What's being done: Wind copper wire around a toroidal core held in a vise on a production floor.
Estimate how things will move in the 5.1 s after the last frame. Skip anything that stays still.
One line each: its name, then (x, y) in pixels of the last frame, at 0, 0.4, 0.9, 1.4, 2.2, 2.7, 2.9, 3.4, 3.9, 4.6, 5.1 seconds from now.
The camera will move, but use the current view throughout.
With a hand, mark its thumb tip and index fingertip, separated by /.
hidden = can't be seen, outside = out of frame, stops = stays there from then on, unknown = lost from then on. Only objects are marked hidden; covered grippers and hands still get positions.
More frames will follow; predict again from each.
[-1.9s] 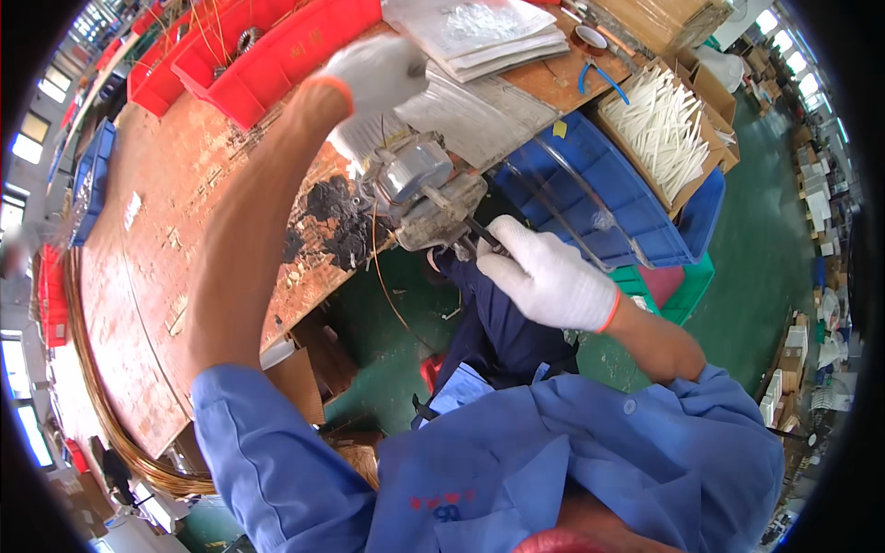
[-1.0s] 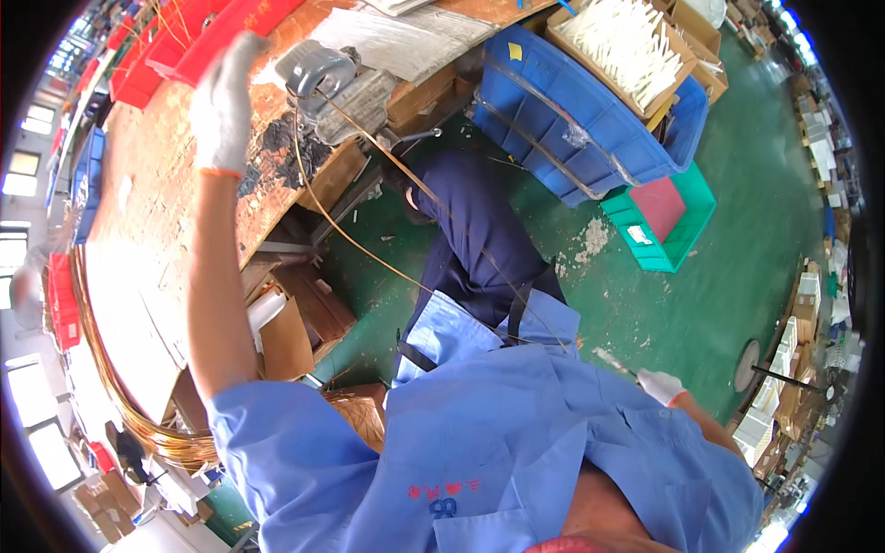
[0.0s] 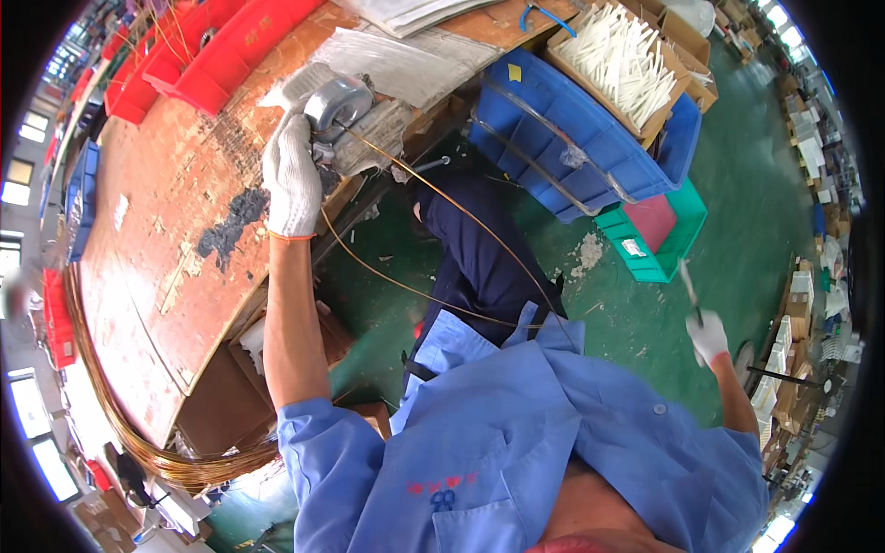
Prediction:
winding hook tool with taped shaft: (694, 301) (442, 160) (444, 208) (379, 128) (599, 517) (374, 137) (414, 175) (617, 505) (370, 134) (588, 401) (414, 195)
strand of copper wire: (477, 223) (399, 197) (286, 109) (250, 443) (553, 493) (161, 340) (151, 268) outside (174, 212) (503, 297) (348, 256)
left hand: (295, 119)/(313, 98) (304, 126)/(308, 97) (151, 82)/(228, 38) (232, 39)/(286, 24) (202, 27)/(265, 14) (211, 52)/(271, 36) (214, 27)/(242, 49) (337, 61)/(301, 31) (223, 37)/(274, 34) outside (212, 31)/(233, 50)
right hand: (690, 326)/(690, 334) (431, 253)/(438, 282) (444, 249)/(431, 257) (406, 168)/(422, 166) (628, 494)/(620, 482) (392, 172)/(401, 196) (441, 212)/(453, 220) (641, 476)/(629, 469) (380, 167)/(390, 195) (622, 419)/(608, 418) (433, 232)/(436, 262)

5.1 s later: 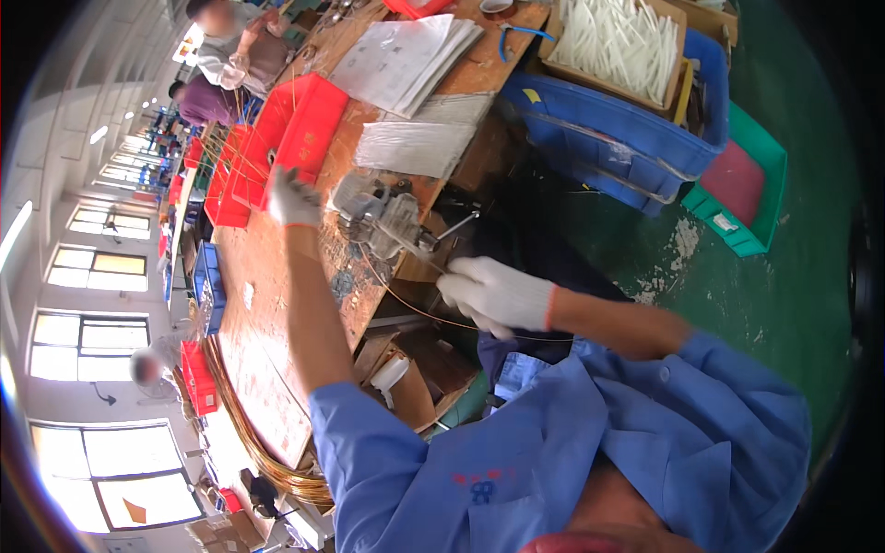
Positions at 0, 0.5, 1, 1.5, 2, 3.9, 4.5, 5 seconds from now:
winding hook tool with taped shaft: (427, 260) (654, 340) (396, 236) (664, 370) (384, 232) (446, 267) (549, 345) (456, 252)
strand of copper wire: (408, 307) (541, 198) (407, 297) (546, 287) (351, 224) (410, 305) (452, 280) (416, 312)
left hand: (268, 167)/(292, 174) (360, 145)/(362, 138) (302, 158)/(316, 163) (432, 244)/(427, 206) (292, 154)/(315, 163) (333, 102)/(351, 130) (406, 204)/(365, 152) (356, 85)/(361, 109)
right hand: (447, 283)/(458, 304) (669, 375)/(666, 388) (414, 260)/(419, 285) (682, 383)/(676, 399) (399, 254)/(405, 282) (477, 299)/(485, 325) (579, 378)/(584, 403) (480, 287)/(493, 315)

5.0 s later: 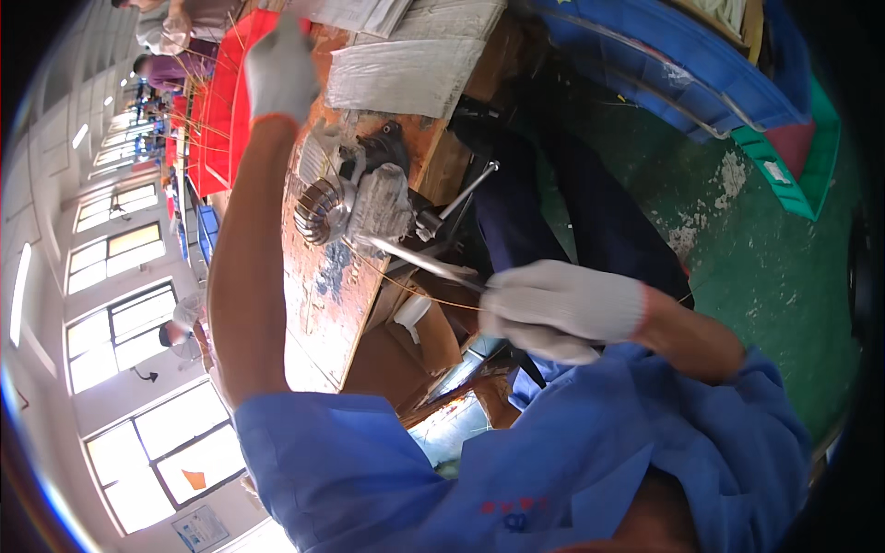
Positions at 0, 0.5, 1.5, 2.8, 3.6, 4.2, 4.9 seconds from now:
winding hook tool with taped shaft: (459, 276) (520, 356) (419, 104) (383, 78) stops
strand of copper wire: (422, 294) (417, 264) (382, 117) (459, 139) (459, 139) (412, 153) (386, 164)
silver toroidal core: (325, 210) (325, 210) (325, 210) (325, 199) (323, 206) (326, 202) (290, 235)
metal vise handle: (465, 194) (465, 194) (465, 194) (450, 204) (441, 217) (408, 261) (408, 261)
left hand: (291, 15)/(308, 42) (189, 173)/(188, 158) (463, 14)/(451, 28) (329, 217)/(303, 191) (340, 215)/(318, 195) (360, 202)/(351, 181) (323, 224)/(316, 202)
right hand: (497, 301)/(515, 337) (560, 363)/(564, 406) (449, 125)/(459, 111) (472, 187)/(464, 181) (466, 197)/(469, 196) (419, 226)/(444, 142) (455, 194)/(427, 164)

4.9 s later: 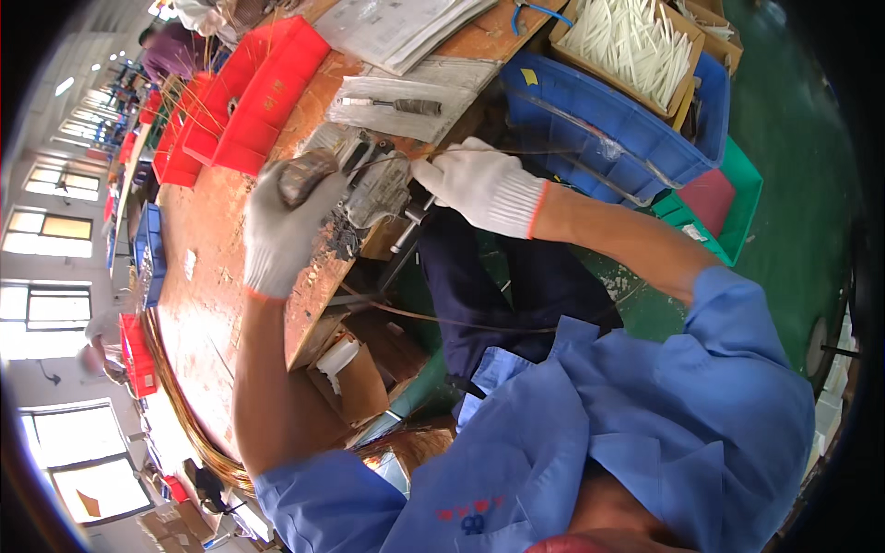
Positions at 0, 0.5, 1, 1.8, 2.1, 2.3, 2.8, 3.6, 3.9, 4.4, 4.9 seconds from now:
strand of copper wire: (394, 158) (520, 298) (420, 334) (244, 151) (248, 147) (246, 168) (239, 178) (419, 145) (396, 136) (276, 134) (258, 219)
silver toroidal core: (307, 177) (502, 255) (422, 141) (342, 160) (353, 159) (347, 163) (342, 172) stops
metal vise handle: (412, 225) (412, 225) (412, 225) (417, 225) (419, 224) (421, 223) (424, 222) (416, 247) (407, 249) stops
left hand: (341, 177)/(329, 167) (513, 218)/(511, 219) (467, 151)/(446, 134) (328, 145)/(336, 143) (346, 148)/(341, 147) (343, 159)/(350, 155) (317, 186)/(332, 171) (425, 269)/(408, 275) (331, 237)/(361, 235) (259, 179)/(295, 162) (272, 285)/(308, 292)
right hand: (439, 200)/(424, 168) (555, 330)/(563, 342) (454, 342)/(440, 317) (434, 219)/(426, 224) (402, 229)/(402, 219) (407, 237)/(395, 228) (444, 233)/(433, 229) (454, 129)/(447, 130) (410, 94)/(415, 86) outside/(359, 6) (183, 159)/(258, 166)

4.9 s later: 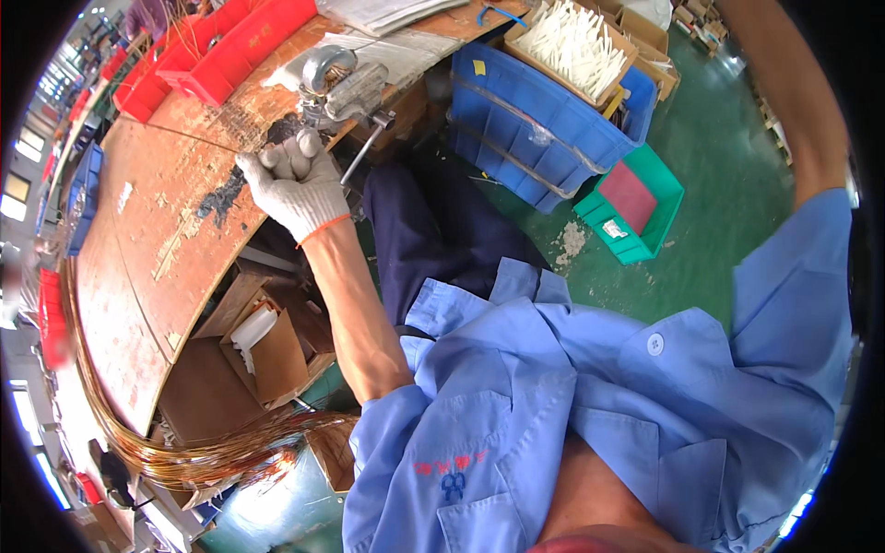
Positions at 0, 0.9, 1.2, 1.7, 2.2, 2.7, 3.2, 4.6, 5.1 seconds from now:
winding hook tool with taped shaft: hidden (329, 88) (377, 114) (624, 338) (460, 167) (404, 129) (616, 334) (604, 408) (367, 107)
strand of copper wire: (207, 142) (329, 137) (309, 137) (431, 192) (217, 290) (289, 91) (442, 206) (470, 226) (285, 412)
left hand: (213, 190)/(250, 195) (228, 41)/(244, 46) (202, 47)/(213, 51) (370, 105)/(291, 103) (189, 100)/(228, 60) (180, 84)/(227, 65) (304, 145)/(270, 107) (306, 77)/(265, 66) (206, 59)/(256, 39)
right hand: outside (377, 104)/(372, 119) (423, 146)/(424, 159) (640, 352)/(647, 361) (487, 188)/(486, 209) (439, 173)/(448, 187) (635, 348)/(641, 356) (635, 401)/(628, 397) (388, 136)/(391, 168)

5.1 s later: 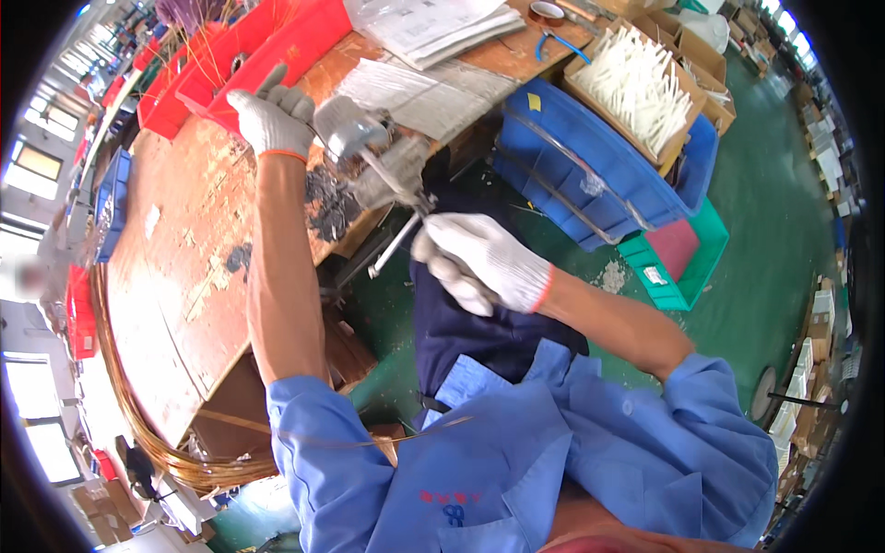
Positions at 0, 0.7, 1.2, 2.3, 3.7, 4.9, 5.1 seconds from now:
winding hook tool with taped shaft: (413, 203) (573, 509) (384, 182) (371, 167) (592, 405) (425, 233) (361, 167)
strand of copper wire: (311, 440) (431, 527) (220, 333) (104, 305) (519, 289) (373, 104) (362, 100)
left hand: (231, 87)/(289, 63) (382, 154)/(317, 116) (242, 75)/(296, 61) (253, 67)/(292, 63) (441, 181)/(431, 145) (296, 15)/(312, 37) (262, 68)/(286, 82)
right hand: (436, 225)/(437, 262) (607, 499)/(602, 494) (405, 201)/(402, 241) (391, 193)/(384, 235) (614, 402)/(616, 431) (455, 260)/(474, 304) (374, 198)/(389, 241)

